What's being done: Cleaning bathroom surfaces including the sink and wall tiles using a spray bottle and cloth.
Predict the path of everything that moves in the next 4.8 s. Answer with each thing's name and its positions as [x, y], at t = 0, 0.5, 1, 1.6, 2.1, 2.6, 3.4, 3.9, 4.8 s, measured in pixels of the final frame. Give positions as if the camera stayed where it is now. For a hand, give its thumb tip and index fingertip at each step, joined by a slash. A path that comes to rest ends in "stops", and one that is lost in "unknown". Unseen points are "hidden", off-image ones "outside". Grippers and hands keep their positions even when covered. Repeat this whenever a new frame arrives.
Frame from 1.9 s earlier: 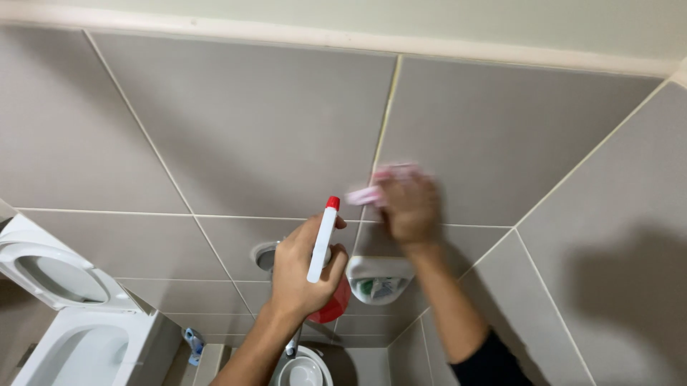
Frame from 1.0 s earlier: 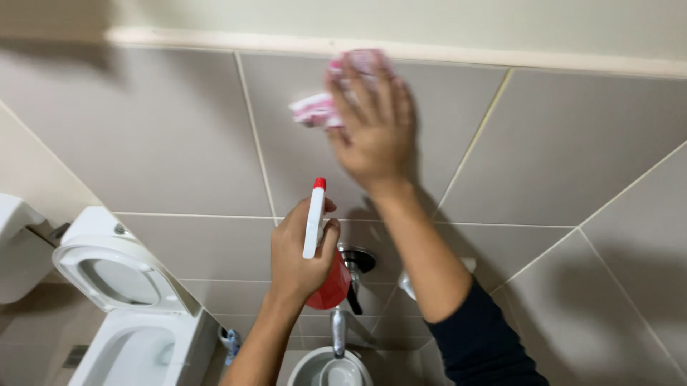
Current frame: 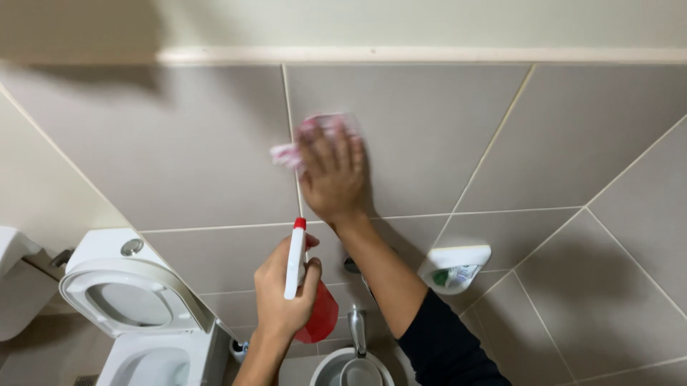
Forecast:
red spray bottle with white trigger head: [306, 292] [363, 301] [343, 314] [299, 303] [289, 240] [87, 307] [35, 316] [167, 307] [129, 378]
pink and white striped cloth: [313, 139] [448, 193] [449, 190] [365, 192] [484, 132] [87, 102] [211, 113] [225, 174] [93, 190]
left hand: [313, 264]/[310, 243] [370, 274]/[365, 250] [346, 285]/[341, 263] [308, 273]/[304, 252] [294, 199]/[291, 196] [92, 267]/[93, 243] [46, 282]/[51, 253] [177, 279]/[172, 250] [140, 348]/[130, 318]
right hand: [325, 160]/[329, 126] [436, 196]/[466, 178] [434, 192]/[461, 171] [363, 203]/[368, 174] [472, 136]/[513, 110] [106, 116]/[63, 54] [207, 123]/[213, 87] [238, 201]/[214, 161] [105, 220]/[76, 197]

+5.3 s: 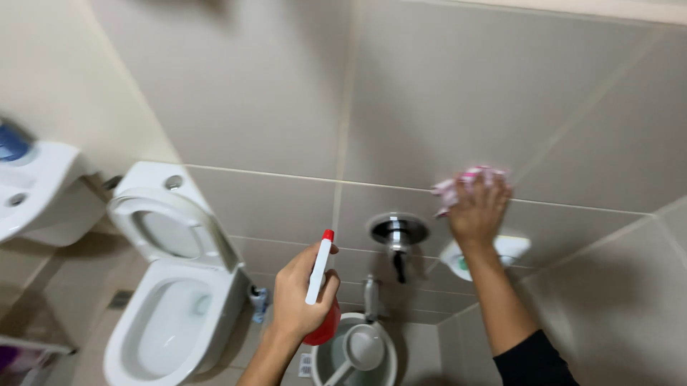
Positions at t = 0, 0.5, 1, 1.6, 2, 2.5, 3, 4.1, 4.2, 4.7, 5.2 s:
red spray bottle with white trigger head: [320, 298] [468, 316] [471, 315] [467, 297] [472, 274] [445, 290] [388, 300] [250, 300] [250, 293] [310, 291] [274, 276]
pink and white striped cloth: [465, 186] [685, 122] [501, 209] [588, 219] [501, 209] [467, 209] [470, 193] [249, 170] [259, 184] [301, 237] [211, 240]
left hand: [330, 272]/[331, 246] [481, 295]/[484, 266] [480, 299]/[481, 270] [474, 281]/[475, 253] [481, 258]/[482, 234] [451, 273]/[450, 248] [393, 281]/[393, 254] [261, 282]/[261, 254] [258, 276]/[258, 246] [317, 271]/[322, 244] [239, 258]/[219, 226]
right hand: [452, 195]/[460, 172] [656, 135]/outside [515, 204]/[548, 190] [566, 222]/[604, 206] [493, 217]/[528, 200] [462, 218]/[496, 194] [448, 198]/[490, 187] [274, 187]/[254, 161] [275, 199]/[256, 172] [308, 308]/[325, 239] [267, 267]/[273, 234]

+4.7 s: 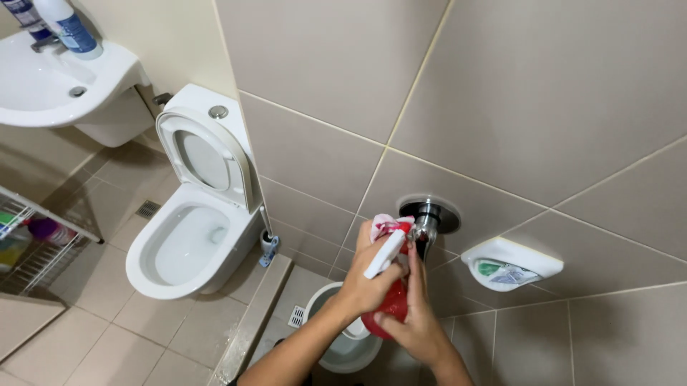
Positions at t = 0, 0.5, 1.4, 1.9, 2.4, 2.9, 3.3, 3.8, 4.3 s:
red spray bottle with white trigger head: [385, 284] [341, 255] [312, 231] [380, 273] [344, 256] [355, 260] [359, 260] [340, 240] [353, 250]
pink and white striped cloth: [386, 226] [293, 207] [233, 161] [337, 130] [300, 120] [309, 161] [315, 122] [269, 159] [316, 175]
left hand: [398, 266]/[407, 238] [320, 233]/[303, 193] [237, 163]/[208, 141] [353, 157]/[360, 139] [316, 135]/[303, 110] [334, 177]/[331, 158] [328, 140]/[327, 118] [255, 149]/[258, 155] [299, 163]/[318, 154]
right hand: [379, 300]/[412, 234] [336, 244]/[347, 211] [305, 216]/[310, 199] [375, 258]/[381, 240] [342, 240]/[348, 224] [350, 245]/[358, 220] [353, 244]/[365, 222] [337, 228]/[346, 206] [348, 240]/[358, 216]

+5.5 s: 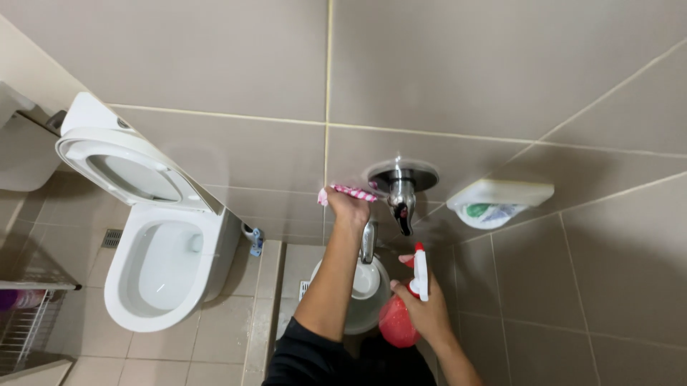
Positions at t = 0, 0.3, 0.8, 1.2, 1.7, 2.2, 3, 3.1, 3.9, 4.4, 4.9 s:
red spray bottle with white trigger head: [407, 302] [430, 312] [500, 333] [510, 338] [524, 350] [516, 345] [519, 353] [519, 353] [502, 367] [511, 353] [584, 352]
pink and white striped cloth: [347, 194] [360, 204] [449, 205] [430, 205] [349, 213] [374, 195] [363, 210] [365, 217] [367, 266] [425, 288] [515, 281]
left hand: [328, 184]/[344, 168] [349, 193]/[359, 190] [437, 198]/[447, 198] [416, 192]/[427, 194] [346, 206]/[358, 197] [363, 184]/[372, 187] [371, 206]/[371, 201] [369, 213]/[369, 208] [378, 262]/[372, 258] [438, 289]/[432, 282] [527, 286]/[520, 278]
right hand: [393, 286]/[402, 260] [419, 294]/[428, 268] [487, 316]/[493, 291] [497, 322]/[503, 295] [510, 328]/[517, 302] [499, 325]/[505, 298] [502, 334]/[507, 307] [502, 333]/[508, 306] [477, 367]/[496, 342] [485, 354]/[507, 331] [568, 336]/[579, 310]

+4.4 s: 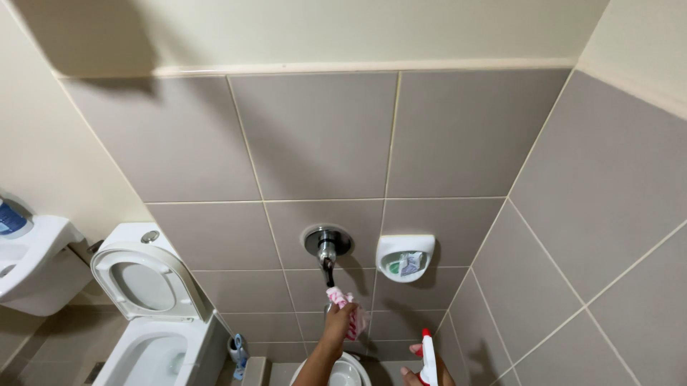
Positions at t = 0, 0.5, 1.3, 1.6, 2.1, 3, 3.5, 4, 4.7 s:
red spray bottle with white trigger head: [427, 365] [463, 337] [459, 323] [469, 309] [453, 316] [405, 300] [366, 292] [373, 302] [382, 297]
pink and white striped cloth: [345, 309] [409, 293] [447, 305] [422, 305] [433, 283] [417, 283] [413, 254] [414, 230] [443, 248]
left hand: [352, 306]/[352, 306] [415, 294]/[415, 292] [453, 325]/[456, 288] [428, 306]/[427, 288] [455, 327]/[443, 291] [408, 312]/[418, 285] [375, 303]/[377, 285] [380, 313]/[382, 295] [389, 307]/[392, 289]
right hand: [408, 370]/[421, 344] [448, 325]/[453, 304] [453, 305]/[453, 283] [460, 297]/[460, 283] [444, 304]/[446, 289] [421, 281]/[404, 276] [422, 251]/[416, 246] [408, 240]/[418, 232] [455, 235]/[442, 230]

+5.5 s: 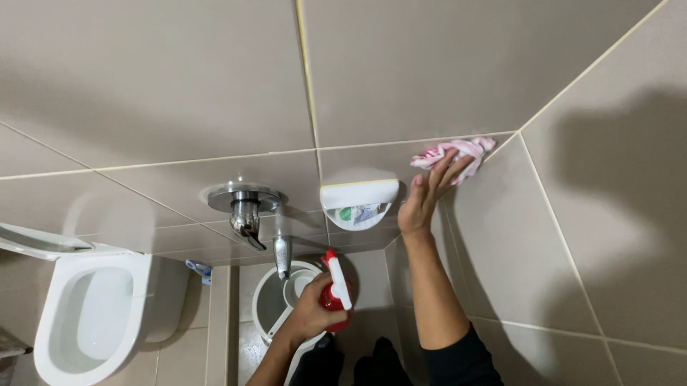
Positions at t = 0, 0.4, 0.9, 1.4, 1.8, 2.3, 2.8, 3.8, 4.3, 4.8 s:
red spray bottle with white trigger head: [336, 296] [328, 303] [318, 312] [297, 329] [287, 335] [275, 356] [323, 357] [228, 340] [221, 356] [222, 363]
pink and white striped cloth: [456, 154] [419, 194] [365, 199] [425, 193] [377, 224] [370, 229] [348, 253] [304, 301] [271, 247] [265, 258]
left hand: [347, 317]/[349, 285] [342, 313]/[340, 295] [330, 321]/[327, 301] [307, 340]/[306, 315] [299, 346]/[295, 321] [285, 366]/[280, 340] [327, 366]/[309, 341] [237, 334]/[235, 316] [231, 354]/[227, 338] [230, 361]/[227, 343]
right hand: [428, 182]/[461, 161] [398, 208]/[414, 189] [362, 205]/[369, 196] [428, 193]/[428, 187] [382, 211]/[366, 202] [398, 222]/[379, 210] [332, 335]/[313, 337] [302, 302]/[308, 290] [259, 251]/[273, 246] [257, 247]/[268, 242]

